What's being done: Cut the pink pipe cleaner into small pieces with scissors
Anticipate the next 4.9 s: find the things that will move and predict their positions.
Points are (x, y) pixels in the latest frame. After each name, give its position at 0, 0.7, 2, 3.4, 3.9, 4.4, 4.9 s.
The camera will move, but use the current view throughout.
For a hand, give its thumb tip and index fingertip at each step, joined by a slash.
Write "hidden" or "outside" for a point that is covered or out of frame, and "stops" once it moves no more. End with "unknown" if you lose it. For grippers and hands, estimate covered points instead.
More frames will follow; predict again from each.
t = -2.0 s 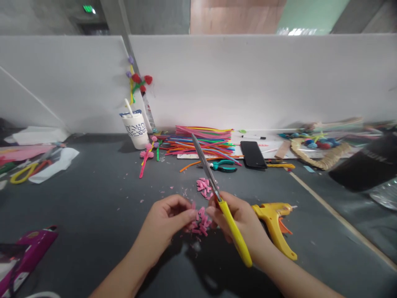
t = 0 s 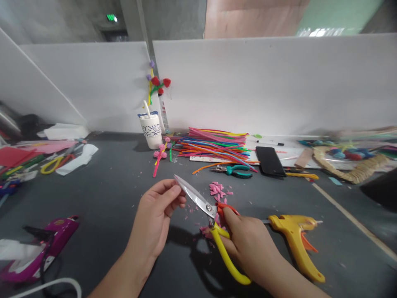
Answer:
yellow and red handled scissors: (216, 217) (240, 203) (215, 216) (215, 217) (241, 208) (238, 203) (232, 209)
short pink pipe cleaner piece: (177, 182) (220, 220) (179, 180) (178, 182) (212, 211) (224, 225) (223, 224)
left hand: (181, 186)/(183, 185) (223, 223)/(223, 229) (183, 186)/(186, 186) (182, 185)/(185, 185) (215, 213)/(216, 220) (228, 230)/(228, 240) (229, 232)/(225, 234)
right hand: (209, 229)/(222, 224) (225, 215)/(224, 220) (212, 227)/(218, 220) (209, 231)/(221, 227) (224, 213)/(224, 219) (222, 218)/(226, 226) (222, 223)/(230, 229)

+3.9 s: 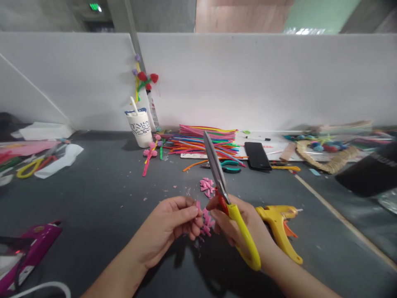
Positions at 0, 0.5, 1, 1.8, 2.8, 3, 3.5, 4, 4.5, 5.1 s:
yellow and red handled scissors: (226, 202) (224, 197) (219, 203) (203, 211) (203, 211) (204, 209) (224, 194) (229, 175) (230, 176) (221, 183)
short pink pipe cleaner piece: (198, 207) (210, 220) (210, 219) (164, 179) (163, 180) (165, 180) (210, 220) (218, 190) hidden hidden
left hand: (201, 209)/(202, 215) (214, 224)/(213, 233) (215, 226)/(212, 228) (168, 186)/(171, 184) (167, 184)/(169, 184) (168, 184)/(169, 185) (213, 221)/(215, 229) (198, 201)/(197, 216) (191, 207)/(194, 205) (199, 213)/(200, 219)
right hand: (211, 208)/(211, 214) (209, 213)/(212, 221) (209, 218)/(216, 223) (197, 225)/(206, 212) (202, 225)/(209, 217) (202, 221)/(211, 223) (208, 210)/(207, 215) (218, 189)/(225, 196) (219, 188)/(228, 197) (215, 202)/(219, 204)

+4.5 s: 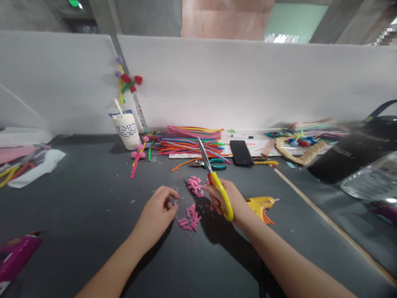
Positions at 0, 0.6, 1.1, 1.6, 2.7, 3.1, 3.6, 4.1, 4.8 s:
yellow and red handled scissors: (212, 173) (204, 180) (198, 189) (191, 200) (194, 199) (198, 195) (193, 205) stops
short pink pipe cleaner piece: hidden (189, 208) (190, 205) (182, 205) (186, 215) (173, 191) (154, 181) (150, 180) (150, 180)
left hand: (177, 204)/(180, 203) (185, 209)/(186, 215) (192, 207)/(192, 212) (186, 205)/(187, 210) (188, 214)/(191, 216) (177, 194)/(176, 196) (157, 185)/(157, 184) (154, 184)/(154, 180) (154, 184)/(155, 180)
right hand: (202, 185)/(210, 192) (199, 197)/(203, 199) (193, 205)/(196, 208) (190, 214)/(197, 214) (194, 215)/(199, 213) (189, 209)/(201, 211) (188, 215)/(197, 209) stops

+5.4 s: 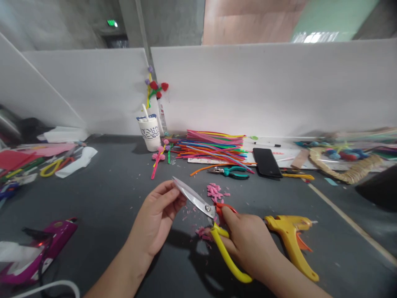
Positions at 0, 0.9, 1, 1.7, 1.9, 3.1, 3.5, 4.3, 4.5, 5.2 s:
yellow and red handled scissors: (215, 217) (236, 204) (236, 202) (233, 209) (219, 211) (213, 216) (213, 216) (217, 213) (233, 207) (228, 208)
short pink pipe cleaner piece: (177, 184) (210, 213) (216, 220) (214, 218) (185, 189) (176, 183) (175, 183) (178, 185) (200, 204) (218, 225)
left hand: (179, 189)/(180, 183) (214, 219)/(215, 224) (220, 226)/(223, 234) (216, 220)/(215, 221) (189, 194)/(189, 192) (179, 189)/(181, 185) (179, 188)/(181, 185) (182, 189)/(183, 188) (204, 208)/(205, 211) (224, 232)/(223, 230)
right hand: (207, 231)/(222, 222) (220, 215)/(219, 219) (219, 215)/(217, 221) (219, 219)/(225, 225) (209, 231)/(221, 223) (208, 226)/(219, 219) (205, 228)/(219, 221) (211, 222)/(225, 227) (219, 213)/(222, 222) (222, 224)/(227, 227)

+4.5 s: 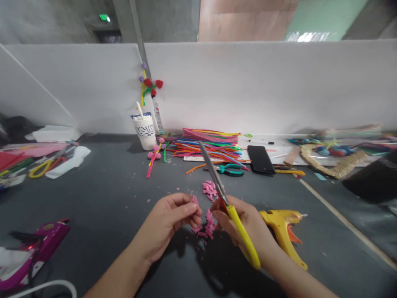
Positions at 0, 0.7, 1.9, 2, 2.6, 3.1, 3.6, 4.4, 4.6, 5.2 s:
yellow and red handled scissors: (226, 204) (222, 204) (207, 213) (207, 212) (207, 214) (207, 214) (211, 212) (222, 208) stops
short pink pipe cleaner piece: (195, 201) (213, 222) (170, 182) (170, 181) (169, 181) (169, 182) (173, 184) (210, 218) stops
left hand: (198, 205)/(199, 208) (218, 228)/(217, 226) (175, 190)/(177, 188) (174, 190)/(177, 188) (174, 191)/(176, 188) (173, 190)/(175, 187) (177, 190)/(177, 190) (214, 230)/(213, 225) (210, 219)/(210, 224) (209, 230)/(215, 230)
right hand: (214, 210)/(216, 218) (217, 220)/(221, 223) (203, 222)/(210, 214) (202, 222)/(211, 213) (200, 225)/(212, 218) (200, 226)/(213, 219) (203, 221)/(215, 227) (210, 218)/(214, 223) (211, 217)/(214, 224) (213, 221)/(217, 224)

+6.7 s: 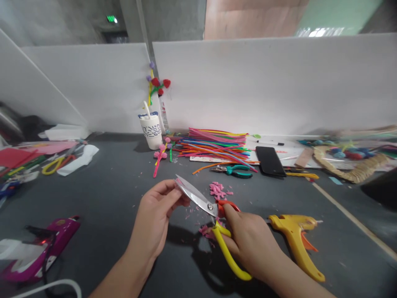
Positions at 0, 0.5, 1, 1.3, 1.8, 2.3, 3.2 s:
yellow and red handled scissors: (216, 214) (216, 215) (217, 216) (216, 213) (239, 201) (234, 205) (233, 203)
short pink pipe cleaner piece: (179, 182) (177, 182) (177, 183) (177, 182) (219, 219) (222, 230) (222, 227)
left hand: (182, 189)/(185, 187) (183, 188)/(186, 186) (182, 188)/(185, 186) (182, 187)/(185, 186) (223, 223)/(224, 229) (226, 224)/(228, 237) (221, 225)/(219, 231)
right hand: (210, 227)/(220, 214) (212, 225)/(221, 216) (212, 227)/(224, 222) (213, 224)/(225, 221) (223, 214)/(223, 218) (222, 224)/(226, 228) (220, 220)/(224, 222)

